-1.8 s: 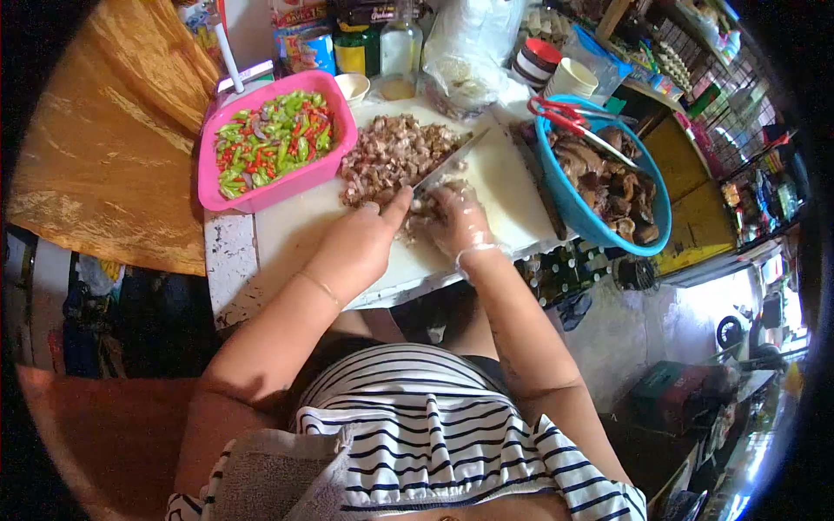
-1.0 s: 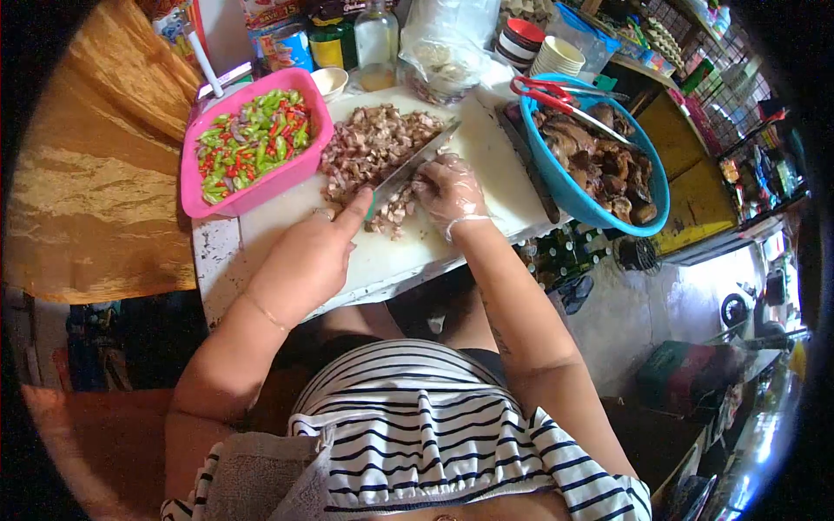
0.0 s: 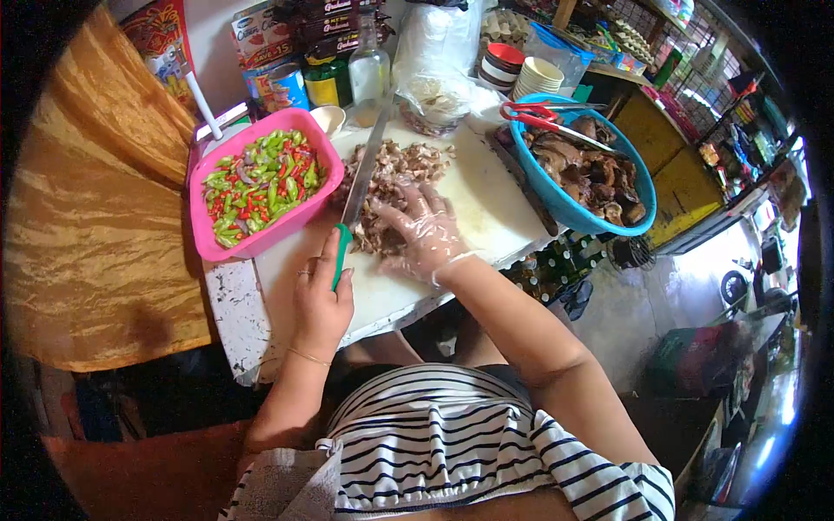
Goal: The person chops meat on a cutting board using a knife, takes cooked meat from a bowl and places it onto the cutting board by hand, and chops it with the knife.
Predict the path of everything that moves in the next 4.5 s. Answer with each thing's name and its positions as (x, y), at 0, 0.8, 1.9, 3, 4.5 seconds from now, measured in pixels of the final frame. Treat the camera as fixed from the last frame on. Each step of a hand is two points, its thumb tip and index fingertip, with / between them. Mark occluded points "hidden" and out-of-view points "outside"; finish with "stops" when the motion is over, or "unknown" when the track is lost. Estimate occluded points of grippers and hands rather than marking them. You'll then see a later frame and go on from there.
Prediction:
green-handled knife: (360, 193) (368, 169) (349, 193) stops
pile of chopped meat: (395, 189) (413, 163) (401, 181) stops
left hand: (345, 275)/(335, 226) (359, 268)/(338, 222) (346, 290)/(324, 252) stops
right hand: (389, 271)/(376, 205) (368, 176)/(379, 171) (531, 167)/(523, 146) (534, 125)/(530, 118) (564, 204)/(577, 169)

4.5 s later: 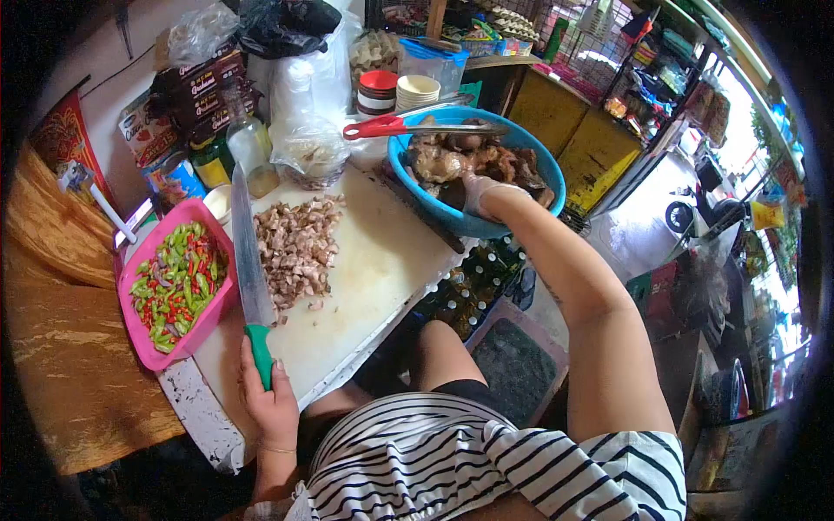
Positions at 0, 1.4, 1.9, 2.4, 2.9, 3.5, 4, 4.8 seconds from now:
dark chunk of cooked meat: hidden hidden hidden hidden hidden (518, 187) (493, 92) (441, 121)
brown chunk of cooked meat: hidden (506, 196) (477, 137) (451, 85) (431, 143) stops
right hand: (463, 217)/(471, 177) (495, 200)/(499, 184) (486, 150)/(480, 136) (441, 60)/(448, 52) (512, 162)/(506, 147) (517, 188)/(517, 176) (494, 99)/(490, 92) (500, 196)/(499, 170)

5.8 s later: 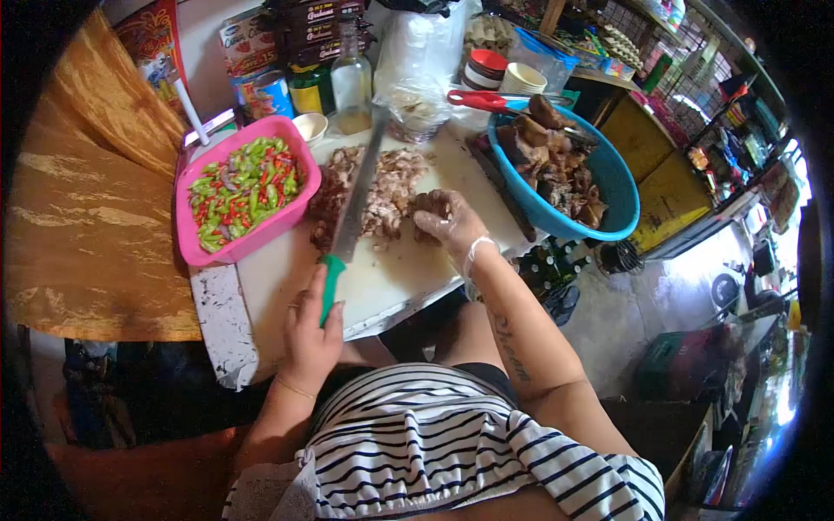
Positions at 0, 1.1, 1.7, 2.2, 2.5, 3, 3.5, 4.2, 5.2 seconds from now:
green-handled knife: (352, 215) (422, 208) (423, 206) (412, 241) (427, 209) (422, 222) (429, 213) (423, 247) (428, 217)
small piece of cooked meat: (427, 215) (423, 240) (423, 241) (426, 244) (424, 242) (428, 241) (431, 240) (432, 241) (422, 238)
left hand: (337, 304)/(322, 263) (391, 276)/(399, 229) (394, 267)/(400, 218) (375, 313)/(382, 258) (394, 271)/(402, 222) (388, 290)/(392, 237) (400, 268)/(404, 220) (382, 325)/(390, 268) (381, 276)/(398, 234)
right hand: (416, 218)/(431, 193) (430, 233)/(430, 215) (426, 232)/(430, 218) (428, 231)/(431, 219) (428, 231)/(431, 219) (430, 232)/(437, 223) (433, 233)/(439, 223) (438, 235)/(441, 229) (426, 238)/(430, 229)

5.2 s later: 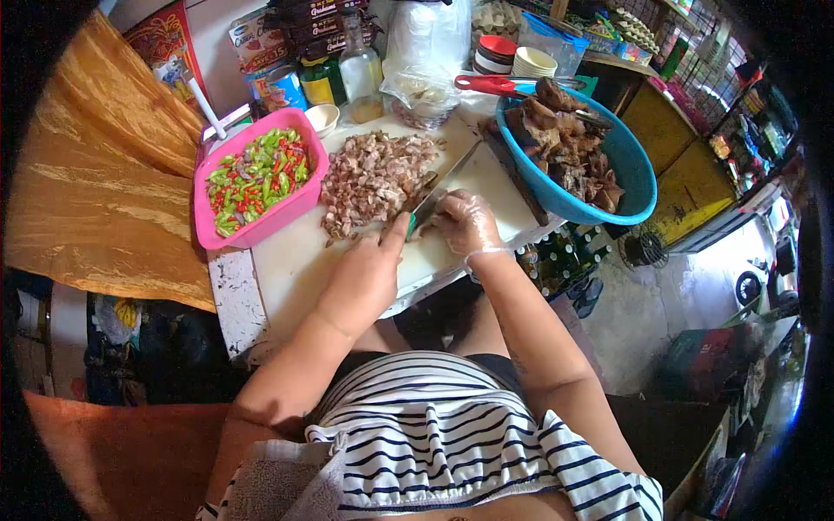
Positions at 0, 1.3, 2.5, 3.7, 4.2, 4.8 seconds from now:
green-handled knife: (431, 198) (435, 194) (343, 180) (360, 187) (401, 204) (415, 183)
small piece of cooked meat: (430, 221) (442, 222) (415, 194) (439, 185) (434, 189) (427, 198)
left hand: (385, 257)/(402, 215) (408, 244)/(411, 195) (345, 266)/(316, 228) (350, 268)/(327, 227) (371, 284)/(366, 234) (384, 242)/(387, 202)
right hand: (434, 221)/(438, 212) (453, 223)/(447, 218) (399, 224)/(404, 201) (427, 194)/(440, 176) (426, 195)/(441, 178) (429, 199)/(434, 185)

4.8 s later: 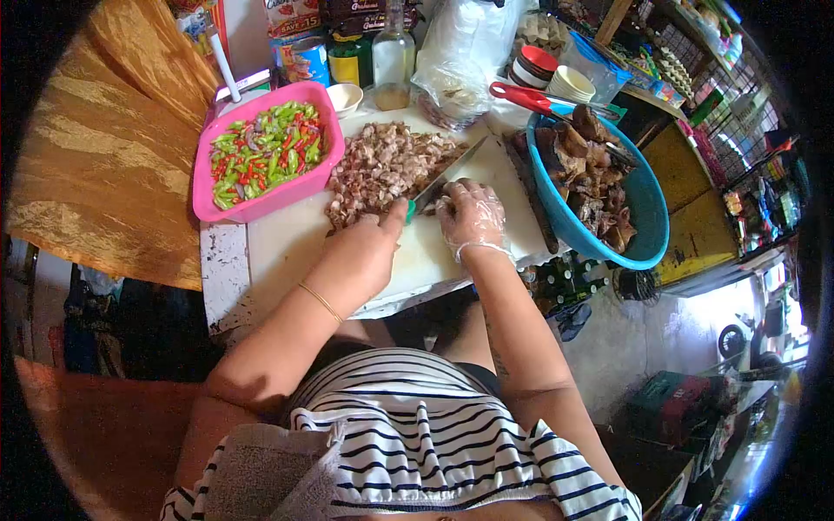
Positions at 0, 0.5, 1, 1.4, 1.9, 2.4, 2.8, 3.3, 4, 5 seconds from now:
green-handled knife: (433, 188) (439, 177) (421, 192) (425, 184) (440, 181) (419, 209) (438, 181) (438, 177) (444, 182) (424, 214)
left hand: (390, 244)/(400, 202) (391, 242)/(403, 194) (377, 256)/(386, 205) (379, 236)/(394, 195) (403, 216)/(415, 190) (374, 276)/(383, 222) (401, 228)/(409, 186) (396, 239)/(401, 190) (400, 230)/(410, 184) (377, 270)/(391, 219)

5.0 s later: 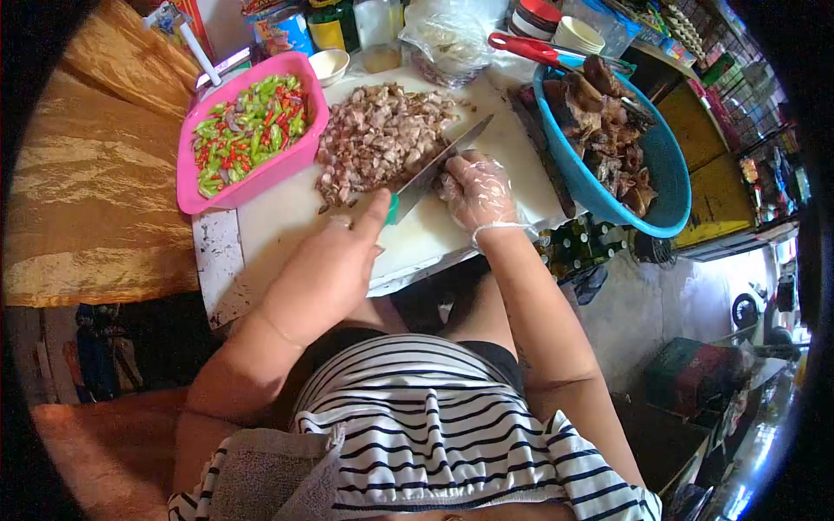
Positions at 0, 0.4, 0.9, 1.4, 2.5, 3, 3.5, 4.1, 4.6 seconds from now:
green-handled knife: (422, 181) (453, 142) (450, 158) (423, 179) (463, 153) (423, 183) (424, 193) (458, 159) (444, 173)
small piece of cooked meat: (446, 182) (456, 180) (450, 190) (445, 187) (458, 197) (460, 189) (462, 192) (466, 193) (457, 190)
left hand: (373, 248)/(383, 189) (406, 201)/(413, 149) (399, 222)/(410, 177) (367, 258)/(375, 193) (415, 217)/(431, 170) (366, 262)/(374, 201) (368, 279)/(376, 215) (410, 222)/(415, 169) (406, 247)/(411, 192)
right hand: (447, 182)/(448, 170) (455, 176)/(460, 161) (445, 199)/(450, 174) (440, 195)/(443, 179) (449, 212)/(448, 187) (460, 181)/(490, 147) (458, 200)/(463, 177) (456, 211)/(459, 185) (452, 201)/(455, 184)

